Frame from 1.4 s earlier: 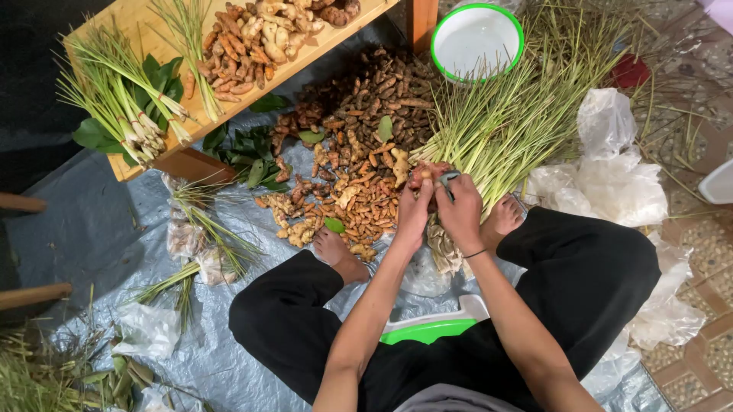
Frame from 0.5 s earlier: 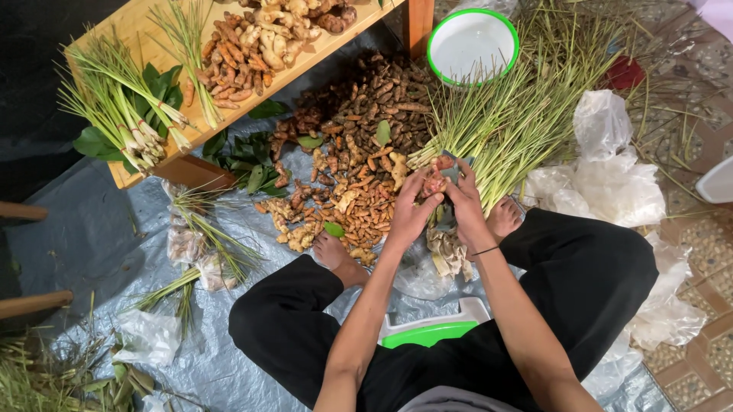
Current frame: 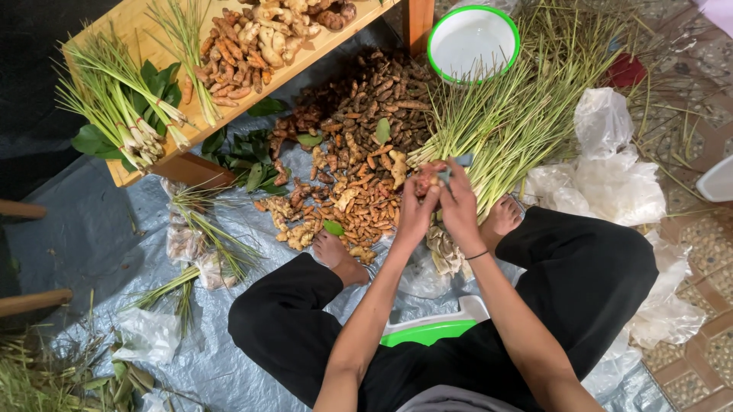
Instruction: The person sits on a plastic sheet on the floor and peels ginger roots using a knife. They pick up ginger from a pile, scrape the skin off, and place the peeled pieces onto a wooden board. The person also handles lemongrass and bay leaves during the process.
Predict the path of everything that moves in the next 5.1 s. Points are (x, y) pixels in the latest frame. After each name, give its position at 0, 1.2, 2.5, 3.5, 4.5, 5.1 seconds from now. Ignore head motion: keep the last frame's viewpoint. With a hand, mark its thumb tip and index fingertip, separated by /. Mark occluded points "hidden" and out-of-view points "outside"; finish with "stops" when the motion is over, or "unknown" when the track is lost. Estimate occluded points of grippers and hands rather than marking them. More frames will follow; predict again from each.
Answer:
large pinkish ginger root cluster: (427, 179) hidden (439, 211) (422, 194) (375, 165) (377, 134)
grey-green striped cloth: (454, 169) (400, 180) (445, 174) (480, 163) (402, 188) (418, 173)
left hand: (441, 183)/(433, 176) (382, 168)/(390, 173) (424, 177)/(438, 187) (411, 176)/(431, 177) (355, 156)/(369, 157) (355, 128)/(355, 123)
right hand: (443, 179)/(438, 169) (400, 215)/(393, 202) (458, 171)/(445, 178) (476, 165)/(482, 169) (391, 190)/(393, 178) (415, 148)/(413, 154)

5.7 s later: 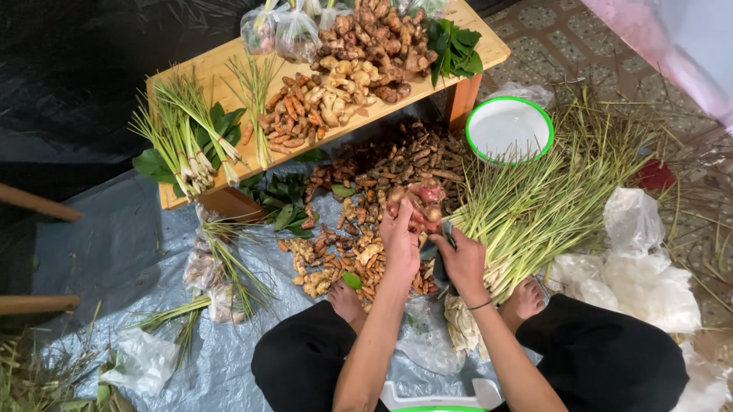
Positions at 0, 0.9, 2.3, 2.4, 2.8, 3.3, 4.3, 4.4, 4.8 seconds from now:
large pinkish ginger root cluster: (419, 204) (439, 221) (434, 203) (431, 188) (427, 115) (403, 21) (363, 14) (361, 16) outside
grey-green striped cloth: (441, 250) (452, 275) (452, 273) (448, 259) (433, 189) (418, 98) (399, 61) (398, 59) (414, 52)
left hand: (407, 196)/(402, 205) (439, 226)/(423, 214) (431, 194)/(421, 179) (429, 184)/(417, 169) (398, 135)/(387, 120) (344, 100)/(321, 75) (321, 100)/(315, 84) stops
right hand: (433, 237)/(443, 243) (432, 247)/(450, 243) (424, 238)/(445, 229) (425, 226)/(444, 214) (429, 151)/(442, 141) (409, 52)/(423, 56) (380, 8)/(391, 16) (375, 9)/outside (397, 17)/outside

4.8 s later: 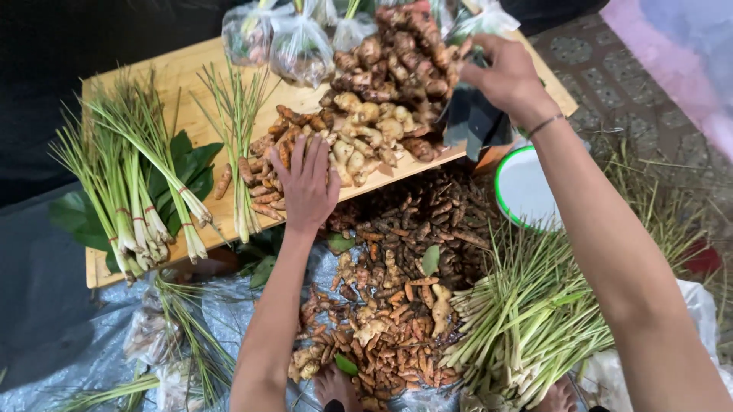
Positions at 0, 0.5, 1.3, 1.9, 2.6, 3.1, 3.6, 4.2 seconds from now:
grey-green striped cloth: (475, 118) (605, 329) outside outside outside outside outside outside
left hand: (332, 166)/(327, 144) (442, 232)/(438, 206) outside outside outside outside outside outside
right hand: (460, 68)/(473, 37) (556, 278)/(541, 207) outside outside outside outside outside outside

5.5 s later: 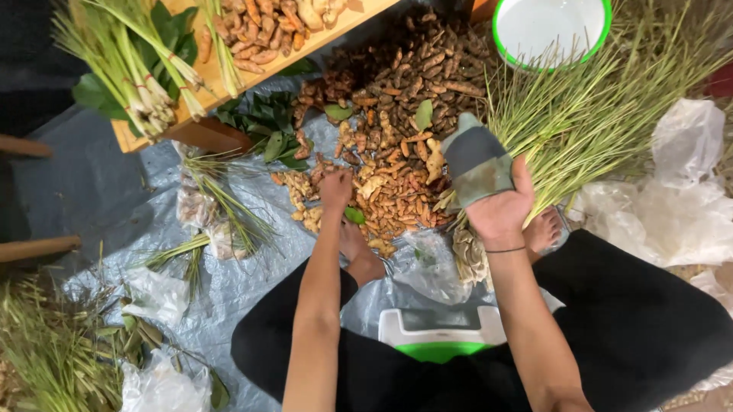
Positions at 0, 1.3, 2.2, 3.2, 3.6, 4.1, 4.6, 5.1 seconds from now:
grey-green striped cloth: (476, 162) (448, 154) (454, 155) (485, 215) (482, 222) (475, 235) (473, 212) (496, 174)
small brownish ginger root: hidden hidden hidden (416, 183) (431, 216) (453, 223) (449, 214) (464, 183)
left hand: (345, 175)/(350, 177) (365, 148)/(354, 149) (367, 141)/(361, 147) (424, 180)/(421, 185) (423, 195)/(428, 203) (430, 194)/(449, 212) (426, 187)/(437, 185) (473, 187)/(465, 177)
right hand: (521, 158)/(487, 138) (480, 150)/(455, 145) (481, 151)/(460, 146) (509, 210)/(492, 206) (502, 220)/(489, 217) (457, 225)/(452, 231) (471, 208)/(461, 211) (496, 180)/(486, 181)

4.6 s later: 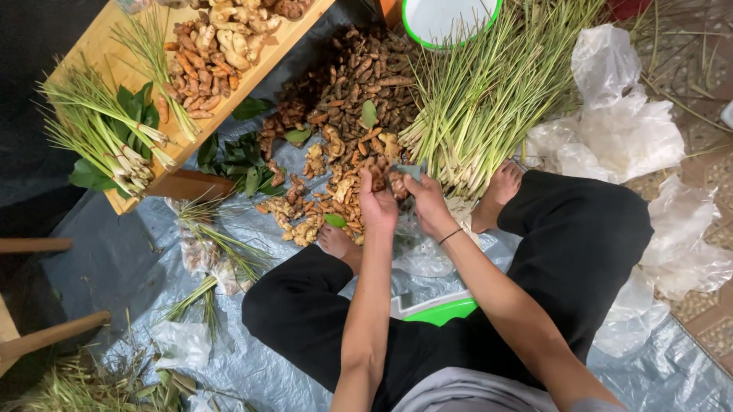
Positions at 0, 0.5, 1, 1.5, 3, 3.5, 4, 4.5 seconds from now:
grey-green striped cloth: (409, 174) (419, 136) (410, 136) (396, 156) (404, 155) (395, 159) (405, 147) (405, 156)
small brownish ginger root: (389, 182) (392, 151) (388, 150) (375, 161) (381, 165) (371, 163) (381, 165) (390, 175)
left hand: (361, 164)/(373, 161) (396, 150)/(390, 145) (393, 147)/(388, 134) (374, 155)/(372, 148) (389, 167)/(377, 150) (383, 164)/(368, 144) (394, 169)/(377, 149) (408, 179)/(402, 162)
right hand: (405, 171)/(399, 177) (419, 141)/(414, 145) (403, 150)/(397, 170) (409, 150)/(399, 150) (403, 174)/(400, 184) (400, 179)/(403, 195) (408, 163)/(399, 156) (404, 169)/(409, 181)

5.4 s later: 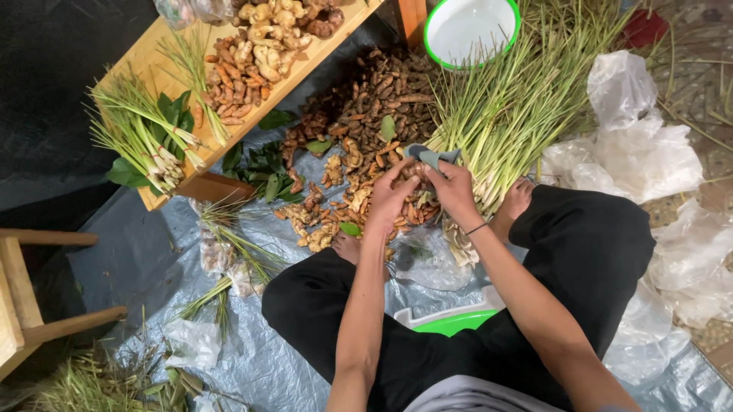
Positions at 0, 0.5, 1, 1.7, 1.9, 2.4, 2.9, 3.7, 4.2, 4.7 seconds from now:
grey-green striped cloth: (429, 156) (415, 164) (433, 153) (431, 163) (416, 162) (419, 174) (437, 191) (409, 147) (349, 60) outside
small brownish ginger root: (412, 173) (403, 180) (414, 171) (414, 181) (402, 179) (413, 185) (428, 179) (385, 120) (330, 41) outside
left hand: (415, 178)/(410, 160) (400, 170)/(394, 164) (404, 166)/(404, 159) (400, 168)/(404, 173) (392, 170)/(398, 179) (406, 166)/(419, 186) (424, 176)/(430, 173) (379, 117)/(374, 117) (325, 45)/(328, 45) (279, 37)/(273, 34)
right hand: (427, 167)/(421, 169) (417, 177)/(416, 190) (425, 166)/(422, 160) (421, 181)/(429, 199) (414, 185)/(426, 203) (424, 169)/(425, 188) (446, 161)/(437, 178) (395, 128)/(402, 145) (333, 54)/(340, 67) outside

